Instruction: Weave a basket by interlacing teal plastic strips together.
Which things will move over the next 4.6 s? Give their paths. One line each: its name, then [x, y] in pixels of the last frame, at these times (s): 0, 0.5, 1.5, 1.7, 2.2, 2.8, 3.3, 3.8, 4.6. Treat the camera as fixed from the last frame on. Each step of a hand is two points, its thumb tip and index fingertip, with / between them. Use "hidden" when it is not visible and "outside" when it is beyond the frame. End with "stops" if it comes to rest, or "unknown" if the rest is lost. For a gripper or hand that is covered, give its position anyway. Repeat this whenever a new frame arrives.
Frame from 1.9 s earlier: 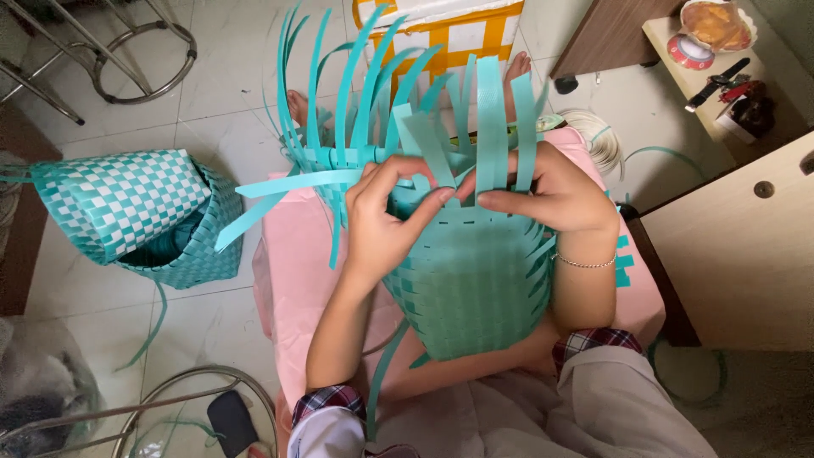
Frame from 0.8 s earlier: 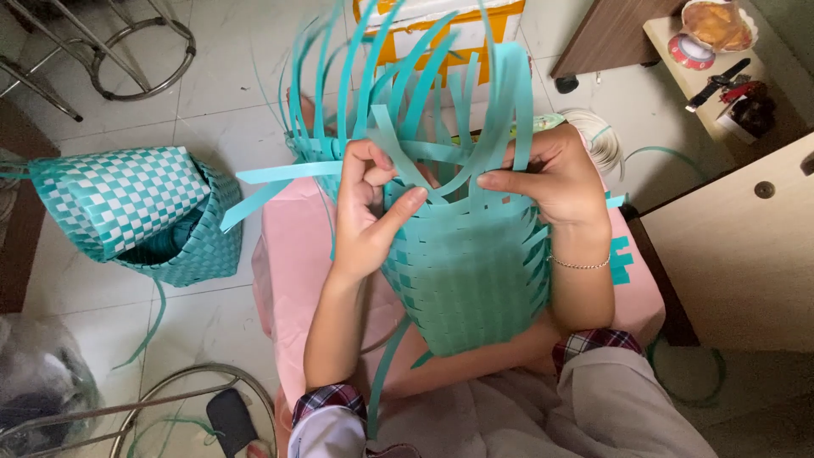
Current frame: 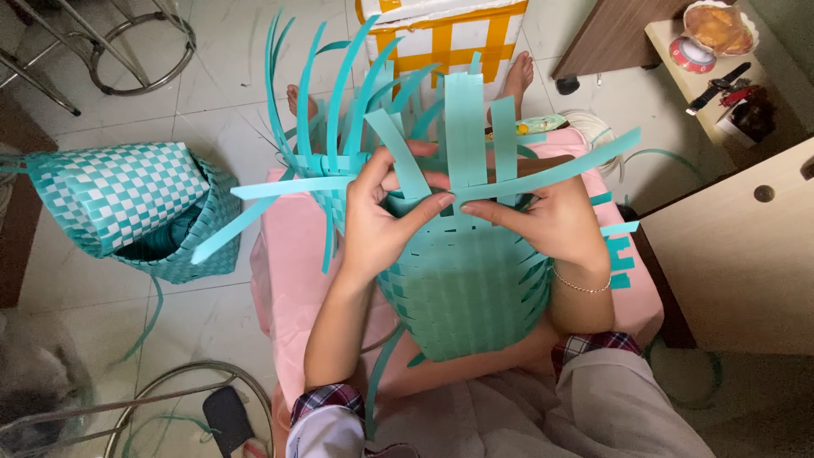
partly woven teal basket: [455, 248] [453, 247] [457, 248] [460, 249] [456, 245] [446, 237] stops
left hand: [454, 197]/[430, 153] [434, 179]/[403, 170] [442, 204]/[411, 181] [440, 206]/[410, 183] [434, 187]/[403, 164] [384, 166]/[371, 153] [377, 152]/[366, 144] [386, 157]/[372, 177] [370, 152]/[358, 154]
right hand: [463, 204]/[467, 187] [481, 214]/[503, 227] [494, 147]/[488, 190] [499, 151]/[481, 178] [510, 145]/[480, 118] [531, 145]/[519, 146] [523, 150]/[518, 129] [449, 200]/[447, 156] [483, 185]/[463, 155]

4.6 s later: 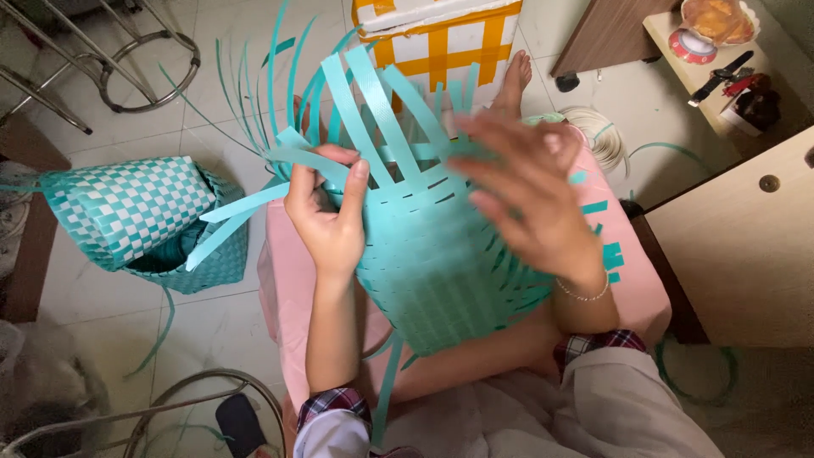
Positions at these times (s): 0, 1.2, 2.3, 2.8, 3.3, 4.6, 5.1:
partly woven teal basket: [435, 242] [441, 254] [461, 175] [466, 169] [463, 174] [447, 239] [438, 247]
left hand: [360, 162]/[348, 165] [439, 204]/[445, 208] [495, 279]/[468, 177] [496, 275]/[524, 200] [524, 290]/[516, 210] [456, 222]/[423, 181] [426, 224]/[379, 176]
right hand: [472, 191]/[451, 162] [462, 208]/[482, 204] [531, 94]/[549, 120] [549, 83]/[564, 115] [538, 99]/[569, 127] [452, 253]/[480, 231] [453, 282]/[482, 253]

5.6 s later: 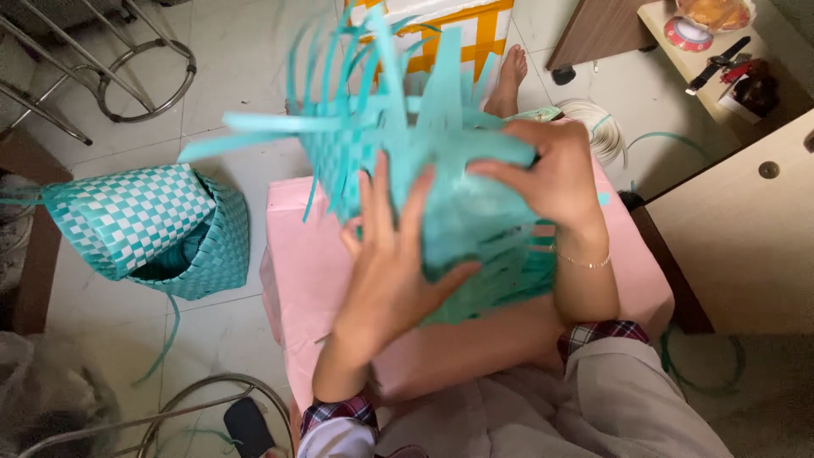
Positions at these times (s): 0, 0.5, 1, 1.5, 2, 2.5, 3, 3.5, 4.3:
partly woven teal basket: [439, 197] [474, 156] [499, 152] [499, 145] [467, 144] [390, 167] [381, 164] [374, 163] [362, 171]
left hand: [481, 269]/[433, 167] [507, 274]/[502, 193] [466, 252]/[463, 166] [470, 250]/[489, 167] [410, 213]/[401, 117] [309, 202]/[311, 128] [293, 201]/[292, 134] [306, 205]/[289, 127] [282, 205]/[266, 135]
right hand: [467, 168]/[499, 161] [576, 77]/[585, 101] [615, 57]/[619, 90] [612, 56]/[613, 73] [556, 70]/[563, 81] [602, 42]/[568, 48] [479, 172]/[439, 119] [480, 191]/[478, 187] [447, 234]/[440, 231]

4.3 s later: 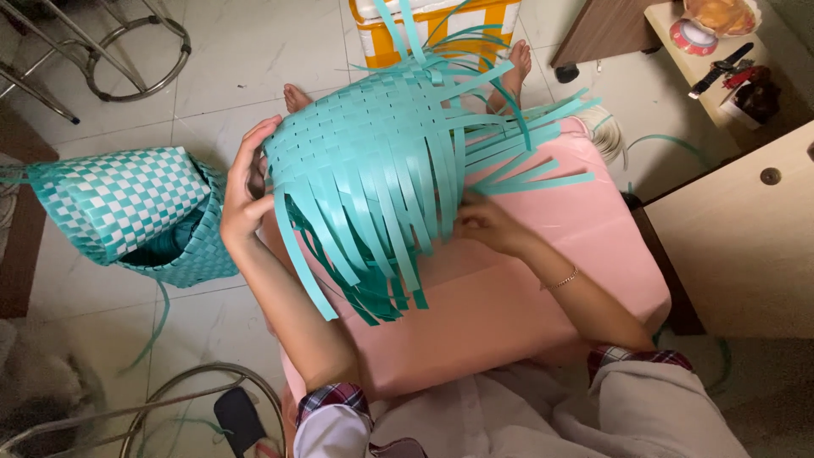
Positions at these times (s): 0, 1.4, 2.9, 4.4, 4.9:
partly woven teal basket: [369, 168] [371, 168] [387, 166] [378, 164] [390, 165]
left hand: [287, 200]/[271, 126] [281, 219]/[282, 135] [312, 213]/[309, 154] [301, 210]/[291, 135] [316, 225]/[312, 144]
right hand: [451, 234]/[444, 231] [478, 211]/[480, 205] [489, 131]/[494, 132] [472, 188]/[469, 172] [490, 125]/[506, 128]

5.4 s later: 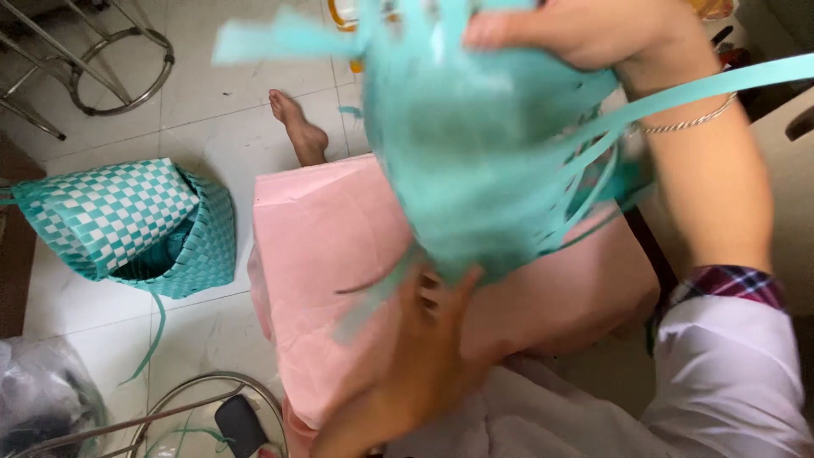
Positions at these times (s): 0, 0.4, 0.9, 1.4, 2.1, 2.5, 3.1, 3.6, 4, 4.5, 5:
partly woven teal basket: [483, 134] [465, 208] [460, 211] [444, 215] [429, 215] [425, 215] [419, 219] [420, 218] [423, 211] [427, 213] [431, 214]
left hand: [509, 345]/[475, 270] [406, 241]/[384, 216] [429, 224]/[390, 158] [386, 208]/[366, 183] [356, 197]/[344, 180] [351, 183]/[341, 157] [369, 204]/[363, 200] [393, 198]/[379, 180] [390, 185]/[383, 154] [401, 186]/[387, 184] [401, 189]/[360, 189]
right hand: [468, 36]/[456, 33] [414, 212]/[431, 174] [394, 185]/[448, 166] unknown

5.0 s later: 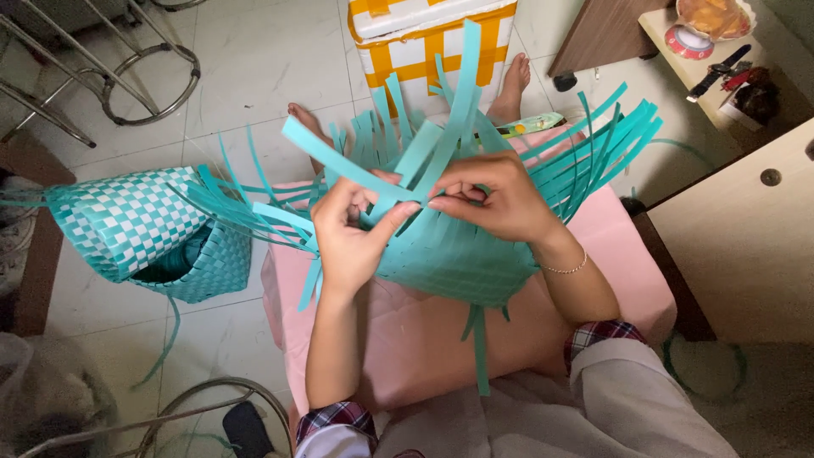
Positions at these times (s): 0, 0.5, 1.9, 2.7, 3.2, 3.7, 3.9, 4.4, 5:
partly woven teal basket: [445, 226] [444, 228] [445, 221] [430, 216] [417, 225] [393, 237] [390, 238] [384, 234] [392, 234]
left hand: [416, 202]/[378, 201] [388, 182]/[359, 164] [399, 165]/[378, 155] [336, 138]/[317, 120] [338, 167]/[318, 154] [273, 270]/[279, 258] [265, 280]/[273, 267] [264, 283]/[275, 271] [286, 271]/[296, 264]
right hand: [432, 197]/[433, 193] [424, 195]/[421, 189] [466, 187]/[443, 171] [470, 250]/[501, 208] [452, 278]/[471, 258] [429, 299]/[431, 279] [425, 304]/[425, 288] [415, 306]/[422, 283] [413, 300]/[410, 269]

